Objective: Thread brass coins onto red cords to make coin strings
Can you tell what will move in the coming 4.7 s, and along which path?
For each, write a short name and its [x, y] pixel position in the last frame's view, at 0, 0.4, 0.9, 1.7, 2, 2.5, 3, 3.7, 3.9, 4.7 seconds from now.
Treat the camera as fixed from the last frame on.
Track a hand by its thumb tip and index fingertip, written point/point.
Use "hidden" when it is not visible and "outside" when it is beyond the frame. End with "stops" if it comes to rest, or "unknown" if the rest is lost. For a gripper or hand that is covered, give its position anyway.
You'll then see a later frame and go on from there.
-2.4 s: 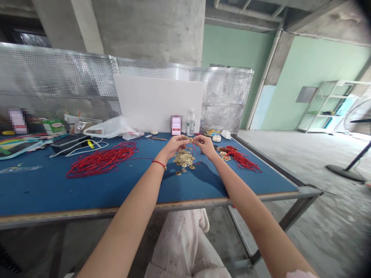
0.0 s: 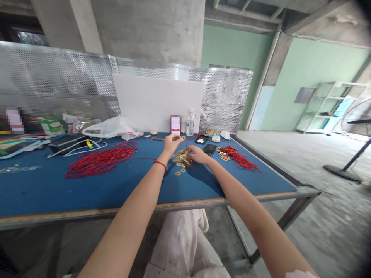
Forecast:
red cord strung with brass coins: [182, 140] [179, 139] [182, 140] [183, 141] [183, 141] [183, 141] [184, 141] [188, 144] stops
left hand: [184, 139]/[182, 139] [179, 138]/[177, 138] [185, 142]/[184, 141] [184, 140]/[184, 140] [185, 141]/[183, 141] [185, 141]/[183, 141] [185, 141]/[184, 141] [191, 144]/[189, 143] [192, 145]/[190, 144] [189, 145]/[187, 144]
right hand: [189, 155]/[184, 153] [192, 145]/[189, 141] [207, 133]/[204, 137] [188, 149]/[190, 154] [189, 148]/[190, 154] [189, 147]/[191, 153] [189, 148]/[191, 154] [190, 144]/[193, 150] [191, 145]/[193, 144] [219, 140]/[219, 139]

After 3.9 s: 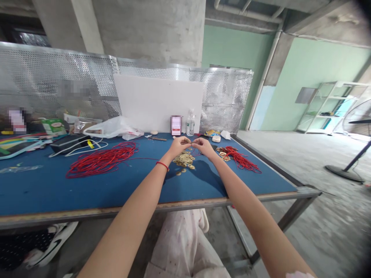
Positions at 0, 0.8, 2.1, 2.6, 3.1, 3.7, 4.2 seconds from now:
red cord strung with brass coins: [189, 144] [189, 146] [189, 148] [189, 150] [187, 153] [188, 151] [189, 149]
brass coin: hidden hidden hidden hidden [193, 158] [193, 147] [191, 146]
left hand: [192, 145]/[190, 144] [189, 145]/[187, 144] [193, 147]/[191, 146] [193, 151]/[190, 150] [190, 154]/[190, 153] [192, 150]/[190, 149] [193, 148]/[191, 146]
right hand: [191, 145]/[194, 144] [219, 140]/[219, 139] [191, 146]/[189, 144] [194, 149]/[194, 151] [193, 161]/[194, 158] [193, 147]/[194, 146] [191, 148]/[193, 147]

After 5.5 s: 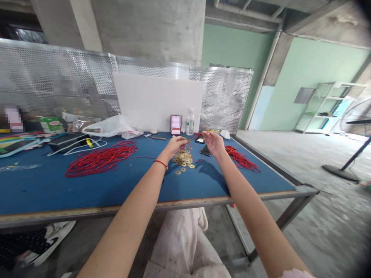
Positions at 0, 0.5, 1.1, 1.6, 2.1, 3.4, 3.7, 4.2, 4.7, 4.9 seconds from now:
left hand: [190, 141]/[186, 140] [187, 139]/[185, 137] [189, 140]/[187, 139] [189, 140]/[188, 139] [191, 141]/[189, 141] [183, 138]/[181, 138] stops
right hand: [209, 131]/[209, 136] [213, 131]/[213, 131] [194, 140]/[194, 140] [193, 142]/[192, 143] [193, 141]/[193, 142] [211, 136]/[213, 137] [206, 136]/[209, 136] [192, 148]/[190, 150] [197, 139]/[195, 135] [202, 132]/[200, 133]

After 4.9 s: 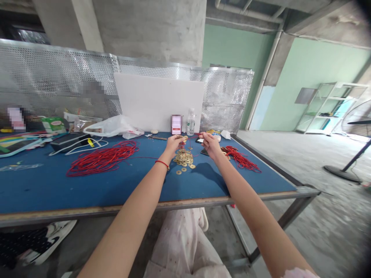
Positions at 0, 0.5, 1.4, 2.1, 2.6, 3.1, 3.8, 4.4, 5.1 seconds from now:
red cord strung with brass coins: [185, 140] [185, 141] [185, 141] [189, 144] [190, 144] [192, 145] [191, 149] [189, 148] [188, 152]
left hand: [186, 139]/[184, 138] [188, 140]/[185, 141] [186, 139]/[185, 140] [190, 141]/[188, 142] [191, 142]/[189, 143] [195, 145]/[192, 146] [194, 148]/[192, 148] [193, 146]/[190, 147] [193, 156]/[192, 155]
right hand: [203, 133]/[201, 133] [207, 132]/[207, 136] [196, 142]/[198, 146] [192, 145]/[194, 149] [193, 143]/[195, 149] [194, 144]/[194, 145] [212, 138]/[216, 137] [191, 146]/[192, 150] [189, 158]/[188, 155]

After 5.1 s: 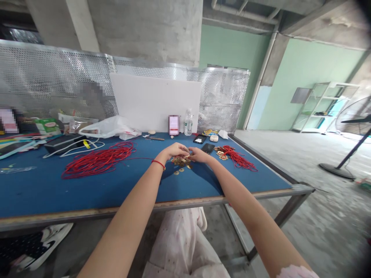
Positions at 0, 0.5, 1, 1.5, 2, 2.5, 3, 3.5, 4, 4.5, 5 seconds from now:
red cord strung with brass coins: [185, 152] [185, 153] [185, 154] [186, 150] [186, 148] [186, 148] [186, 146] stops
brass coin: hidden [188, 157] [188, 158] [190, 147] [188, 145] [189, 145] [187, 143] [185, 141] [185, 140] [186, 141] [189, 142]
left hand: [190, 156]/[189, 155] [190, 158]/[188, 157] [190, 158]/[190, 157] [189, 150]/[187, 149] [189, 146]/[186, 145] [191, 146]/[187, 145] [189, 143]/[186, 143] stops
right hand: [187, 158]/[185, 155] [184, 161]/[183, 155] [184, 162]/[184, 160] [191, 147]/[191, 151] [189, 145]/[189, 149] [191, 142]/[191, 146] [188, 146]/[189, 149] [212, 128]/[211, 134] [197, 136]/[198, 133] [191, 144]/[191, 144] [190, 145]/[189, 145]

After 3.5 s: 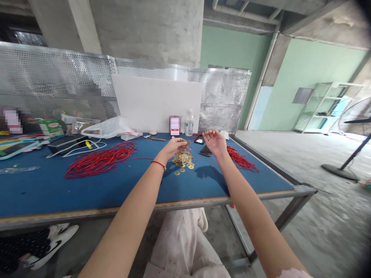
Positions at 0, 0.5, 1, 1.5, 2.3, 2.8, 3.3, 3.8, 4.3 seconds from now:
left hand: [190, 143]/[187, 143] [188, 142]/[186, 141] [189, 142]/[187, 142] [190, 144]/[188, 143] [182, 138]/[180, 139] [182, 138]/[180, 139] [184, 140]/[182, 140] [184, 140]/[182, 140] [187, 143]/[185, 143]
right hand: [213, 128]/[212, 135] [198, 137]/[199, 134] [192, 144]/[192, 145] [191, 145]/[190, 146] [208, 138]/[206, 140] unknown

